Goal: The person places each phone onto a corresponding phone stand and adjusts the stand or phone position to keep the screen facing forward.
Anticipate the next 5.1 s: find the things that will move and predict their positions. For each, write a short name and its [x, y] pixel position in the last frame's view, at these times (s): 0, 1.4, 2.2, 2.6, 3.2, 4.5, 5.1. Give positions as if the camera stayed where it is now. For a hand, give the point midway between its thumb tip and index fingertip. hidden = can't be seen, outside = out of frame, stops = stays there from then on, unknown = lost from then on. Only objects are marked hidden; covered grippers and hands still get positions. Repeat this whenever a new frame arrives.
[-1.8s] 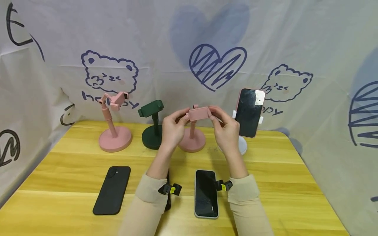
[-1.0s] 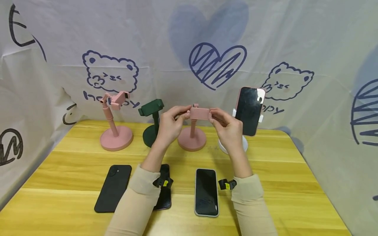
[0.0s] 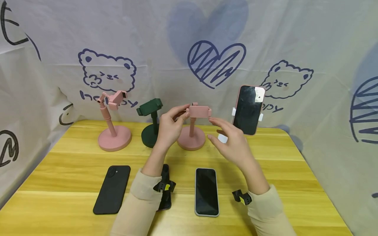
pink phone stand: [192, 127] [192, 127] [192, 127] [192, 127] [192, 127] [191, 141] [191, 141]
phone in white case: [207, 192] [207, 192] [207, 192] [204, 184] [201, 177] [202, 136] [209, 129]
left hand: [188, 110] [188, 110] [188, 110] [188, 110] [188, 110] [187, 106] [200, 119]
right hand: [206, 128] [200, 180] [201, 178] [200, 171] [196, 163] [207, 125] [213, 120]

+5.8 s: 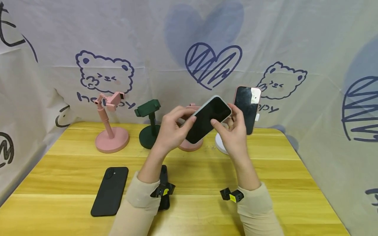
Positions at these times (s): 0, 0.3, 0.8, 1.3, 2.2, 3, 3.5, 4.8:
pink phone stand: [190, 144] [190, 144] [190, 144] [190, 144] [188, 128] stops
phone in white case: [207, 120] [205, 112] [207, 112] [211, 96] [205, 89] [205, 90] stops
left hand: [196, 116] [192, 111] [192, 109] [181, 106] [185, 110] [185, 110] [185, 110] [182, 111]
right hand: [216, 113] [206, 118] [206, 118] [211, 105] [207, 95] [205, 96] stops

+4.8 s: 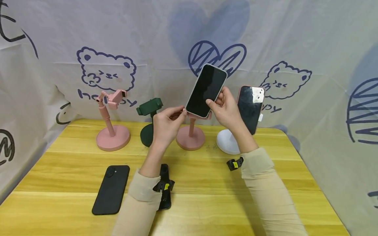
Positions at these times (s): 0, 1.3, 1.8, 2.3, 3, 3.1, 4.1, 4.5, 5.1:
right hand: [207, 96] [209, 86] [208, 87] [206, 89] [206, 90] [206, 90] stops

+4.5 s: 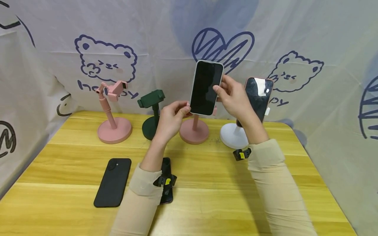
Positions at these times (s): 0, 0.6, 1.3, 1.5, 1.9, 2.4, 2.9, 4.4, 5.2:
pink phone stand: [196, 121] [195, 122] [196, 123] [196, 123] [196, 126] [195, 128] [195, 127] [192, 132] [192, 132]
phone in white case: [206, 88] [205, 90] [205, 91] [204, 91] [203, 96] [203, 101] stops
left hand: [188, 106] [188, 107] [188, 106] [188, 106] [188, 106] [189, 105] [188, 104] [148, 97] [150, 103]
right hand: [211, 85] [210, 85] [209, 87] [209, 87] [208, 91] [210, 95] [211, 102] stops

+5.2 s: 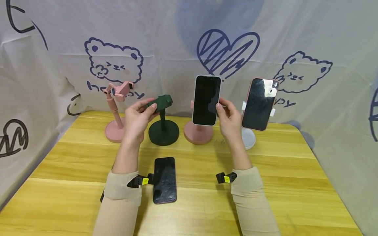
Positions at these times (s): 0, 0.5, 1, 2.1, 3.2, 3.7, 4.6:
right hand: [216, 103] [217, 96] [173, 93] [167, 99] [171, 104] [171, 106] [166, 142]

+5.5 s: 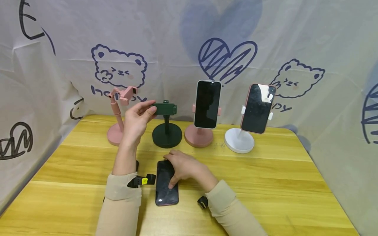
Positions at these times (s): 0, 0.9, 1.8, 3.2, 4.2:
black phone with purple edge: [167, 183] [176, 176] [185, 149] [206, 124] [206, 114]
left hand: [156, 106] [156, 104] [155, 99] [194, 121] [193, 115]
right hand: [166, 168] [177, 156] [192, 134] [217, 115] [208, 116]

